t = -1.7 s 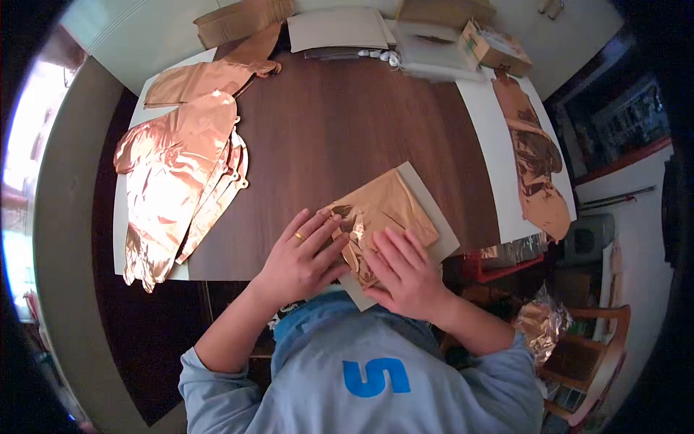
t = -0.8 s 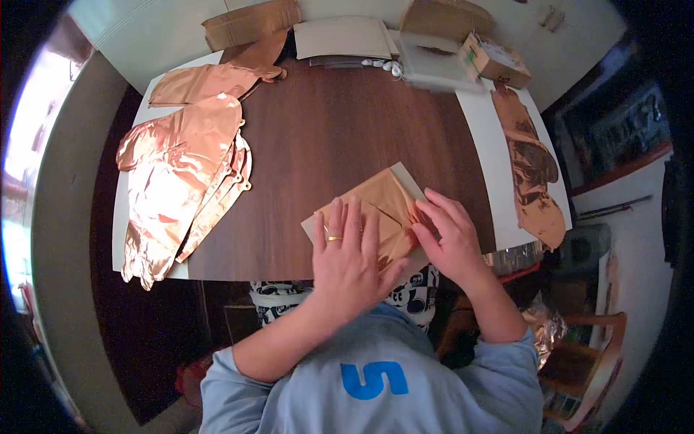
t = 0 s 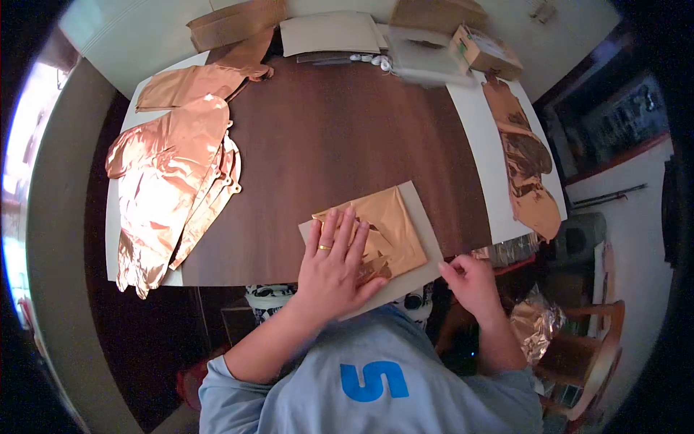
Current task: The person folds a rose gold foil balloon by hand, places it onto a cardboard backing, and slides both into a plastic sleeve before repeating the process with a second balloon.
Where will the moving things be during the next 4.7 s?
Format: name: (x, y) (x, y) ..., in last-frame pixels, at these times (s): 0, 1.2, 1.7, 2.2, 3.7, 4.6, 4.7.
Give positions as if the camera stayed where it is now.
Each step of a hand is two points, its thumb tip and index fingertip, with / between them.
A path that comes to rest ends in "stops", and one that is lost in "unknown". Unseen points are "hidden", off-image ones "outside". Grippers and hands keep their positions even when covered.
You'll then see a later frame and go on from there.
folded rose gold foil balloon: (371, 237) (355, 239) (346, 221) (336, 226) stops
cardboard backing card: (374, 247) (441, 135) (341, 213) (336, 220) stops
left hand: (385, 280)/(363, 224) (376, 284)/(350, 215) (367, 269)/(336, 199) (281, 201)/(272, 177) (282, 196)/(277, 196) (287, 203)/(280, 194) (294, 209)/(289, 198)
right hand: (441, 267)/(447, 266) (473, 182)/(473, 183) (408, 224)/(421, 218) (335, 224)/(329, 181) (324, 220)/(316, 179) (316, 223)/(309, 179) (315, 224)/(309, 179)

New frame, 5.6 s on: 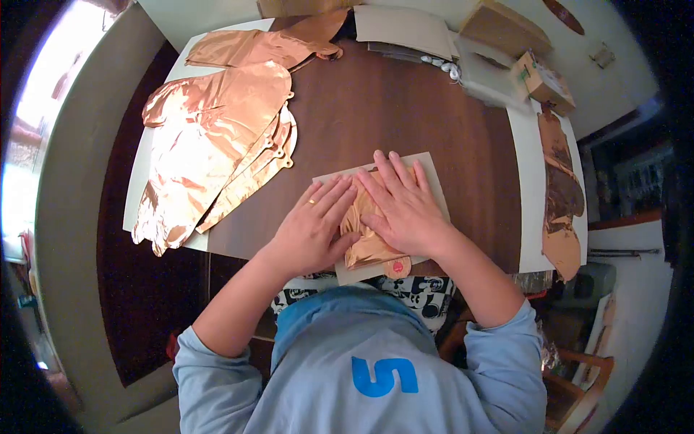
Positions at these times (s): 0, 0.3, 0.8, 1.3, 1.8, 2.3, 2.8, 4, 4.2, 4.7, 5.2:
left hand: (354, 237)/(356, 187) (342, 234)/(345, 179) (352, 243)/(353, 185) (346, 249)/(352, 190) (394, 237)/(360, 183) (381, 242)/(345, 184) (383, 246)/(351, 192) (368, 274)/(365, 208) (361, 284)/(381, 253) (366, 276)/(376, 254) (363, 274)/(378, 250)

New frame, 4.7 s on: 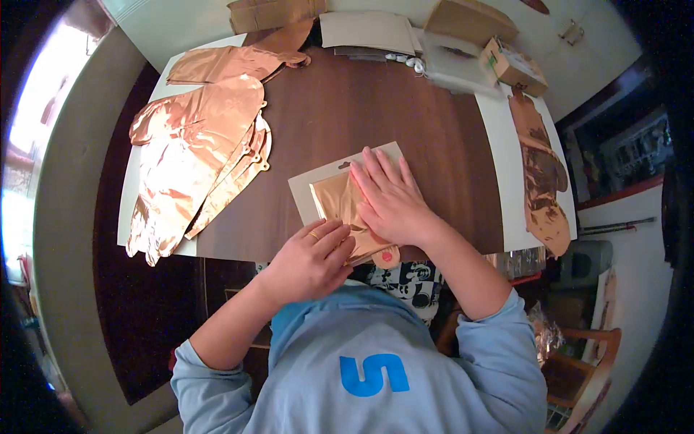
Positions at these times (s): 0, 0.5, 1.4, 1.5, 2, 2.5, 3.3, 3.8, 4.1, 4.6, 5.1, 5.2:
folded rose gold foil balloon: (358, 215) (357, 215) (368, 198) (368, 199) (363, 187) (365, 188) (365, 190) (365, 185) (363, 184) (372, 192) stops
left hand: (346, 265)/(352, 242) (343, 264)/(354, 238) (338, 226)/(346, 203) (336, 221)/(345, 202) (334, 214)/(343, 196) (337, 216)/(346, 197) (337, 213)/(345, 198) (339, 199)/(343, 188) (340, 192)/(343, 179) (343, 230)/(353, 206) (351, 225)/(354, 209) (352, 225)/(355, 209)

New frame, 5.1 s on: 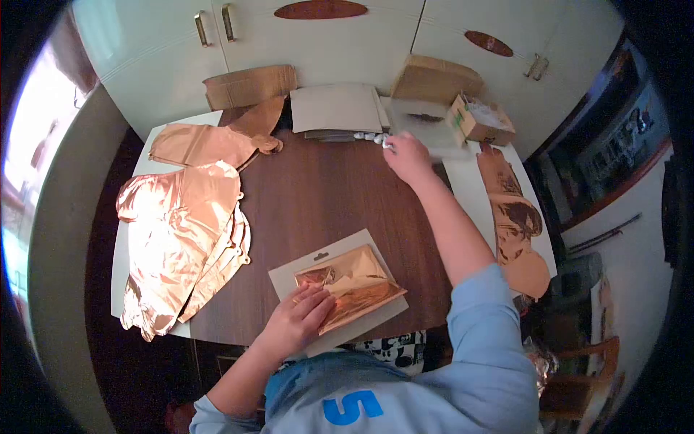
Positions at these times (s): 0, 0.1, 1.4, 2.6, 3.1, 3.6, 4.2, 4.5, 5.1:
folded rose gold foil balloon: (347, 284) (347, 284) (345, 286) (342, 280) (342, 281) (343, 278) (342, 294) (336, 294) (337, 301)
small white ribbon roll: (387, 145) (385, 147) hidden (389, 286) (358, 304) hidden hidden hidden hidden
left hand: (329, 313)/(330, 299) (329, 313)/(330, 299) (323, 317)/(334, 297) (312, 309)/(328, 288) (317, 312)/(328, 287) (323, 313)/(329, 287) (349, 350)/(337, 303) (350, 322)/(322, 269) (342, 333)/(314, 278)
right hand: (386, 150)/(388, 144) (383, 151)/(387, 147) (383, 316)/(372, 298) (391, 290)/(395, 281) (369, 304)/(368, 297) (345, 308)/(341, 290) (352, 281)/(350, 249) (341, 291)/(343, 253) (379, 265)/(378, 228)

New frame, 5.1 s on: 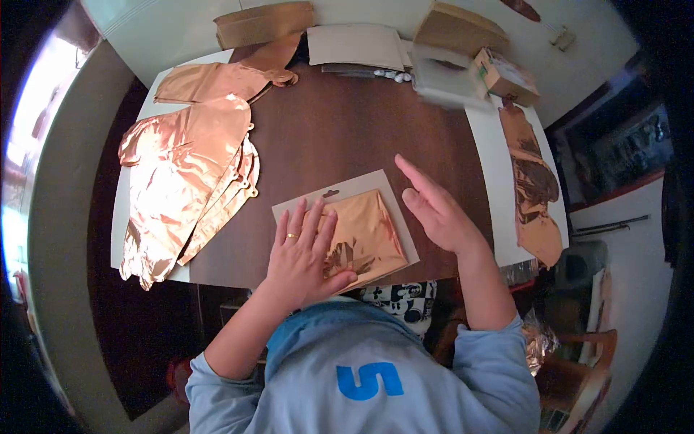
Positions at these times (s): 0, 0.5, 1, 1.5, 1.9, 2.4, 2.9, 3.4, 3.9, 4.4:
left hand: (354, 276)/(328, 213) (299, 226)/(274, 177) (328, 235)/(309, 189) (306, 214)/(305, 196) (305, 217)/(300, 196) (301, 216)/(292, 185) (339, 262)/(311, 214) (338, 265)/(311, 215) (340, 264)/(310, 215) (337, 256)/(332, 207)
right hand: (401, 199)/(400, 161) (349, 229)/(352, 186) (353, 225)/(354, 182) (352, 223)/(352, 180) (348, 224)/(350, 181) (332, 241)/(328, 199) (333, 243)/(327, 199) (312, 262)/(314, 209) (351, 239)/(359, 189) (349, 240)/(358, 191)

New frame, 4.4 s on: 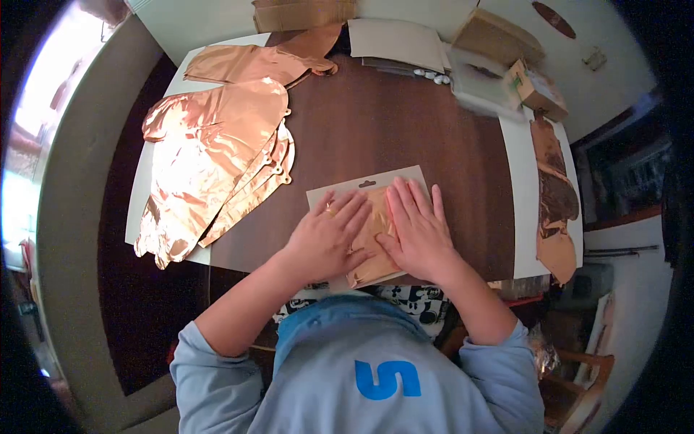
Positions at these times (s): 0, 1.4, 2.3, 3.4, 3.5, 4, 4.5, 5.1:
folded rose gold foil balloon: (375, 234) (373, 234) (383, 250) (450, 241) (462, 236) (497, 237) (509, 241) (425, 294)
cardboard backing card: (374, 228) (374, 228) (380, 245) (447, 235) (458, 230) (489, 237) (500, 238) (415, 289)
clear plastic sleeve: (484, 87) (484, 87) (484, 87) (484, 87) (484, 87) (485, 86) (501, 94) (431, 193)
left hand: (367, 252)/(367, 202) (333, 267)/(336, 209) (372, 284)/(356, 219) (435, 206)/(432, 197) (447, 202)/(445, 191) (482, 84)/(478, 78) (500, 75)/(494, 73) (394, 236)/(395, 224)
right hand: (380, 237)/(394, 189) (382, 234)/(397, 187) (417, 316)/(419, 320) (465, 271)/(467, 242) (475, 265)/(479, 237) (510, 264)/(508, 258) (523, 266)/(524, 250) (450, 315)/(445, 302)

